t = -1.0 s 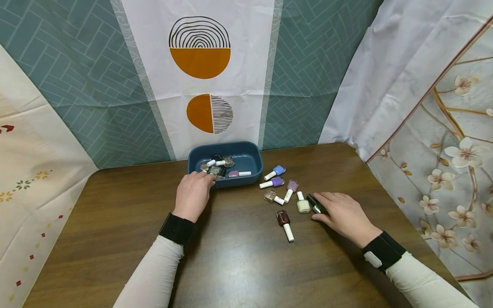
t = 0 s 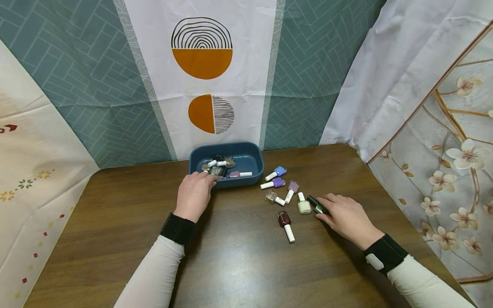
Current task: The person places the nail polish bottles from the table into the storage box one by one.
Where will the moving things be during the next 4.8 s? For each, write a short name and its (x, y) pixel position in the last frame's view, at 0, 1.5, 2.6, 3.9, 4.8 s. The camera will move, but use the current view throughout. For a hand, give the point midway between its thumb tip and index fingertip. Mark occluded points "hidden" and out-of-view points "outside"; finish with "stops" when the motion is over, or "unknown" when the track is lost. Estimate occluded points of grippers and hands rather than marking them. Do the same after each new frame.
green nail polish bottle with black cap: (317, 205) (307, 192) (290, 183) (271, 171) (253, 162)
right hand: (316, 208) (308, 195) (291, 185) (272, 173) (253, 164)

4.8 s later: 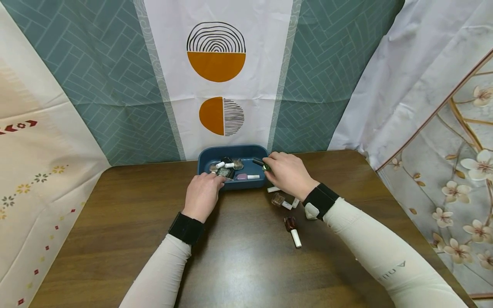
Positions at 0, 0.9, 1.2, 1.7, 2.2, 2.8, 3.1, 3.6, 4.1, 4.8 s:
green nail polish bottle with black cap: (263, 165) (249, 163) (246, 162) (248, 165) (248, 167) (247, 171) stops
right hand: (262, 167) (251, 167) (249, 167) (252, 170) (253, 171) stops

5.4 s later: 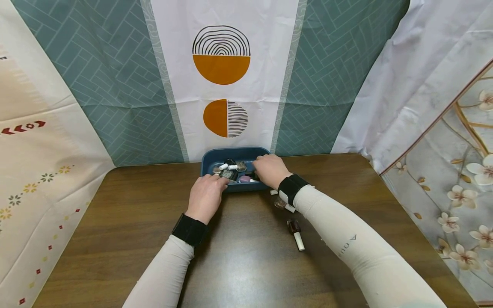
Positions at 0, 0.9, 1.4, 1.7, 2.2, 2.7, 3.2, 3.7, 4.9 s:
right hand: (254, 171) (263, 174) (267, 179) (271, 182) (277, 191) (284, 199) (287, 207) (290, 219) (296, 238)

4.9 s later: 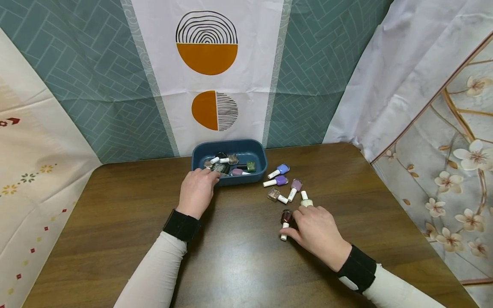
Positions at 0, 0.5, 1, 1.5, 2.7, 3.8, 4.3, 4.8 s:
dark red nail polish bottle with white cap: (286, 223) (285, 222) (286, 222) (286, 221) (282, 215) (269, 194) (260, 173) (254, 165)
right hand: (288, 229) (286, 230) (293, 230) (293, 228) (289, 220) (276, 200) (267, 179) (261, 170)

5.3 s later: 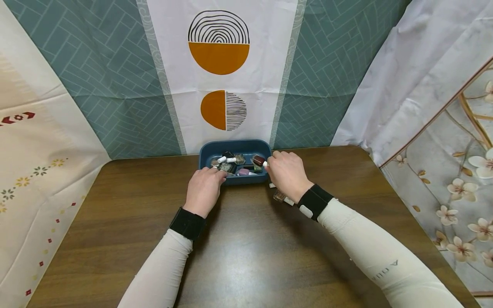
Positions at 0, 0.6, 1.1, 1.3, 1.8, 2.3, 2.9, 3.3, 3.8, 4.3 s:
dark red nail polish bottle with white cap: (261, 162) (252, 157) (252, 156) (251, 155) (251, 155) hidden hidden hidden hidden hidden
right hand: (267, 168) (258, 162) stops

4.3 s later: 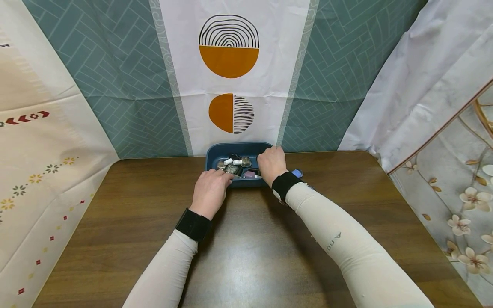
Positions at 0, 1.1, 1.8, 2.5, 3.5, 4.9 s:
right hand: (262, 164) (259, 161) (257, 161) (261, 165) (273, 176) (300, 188)

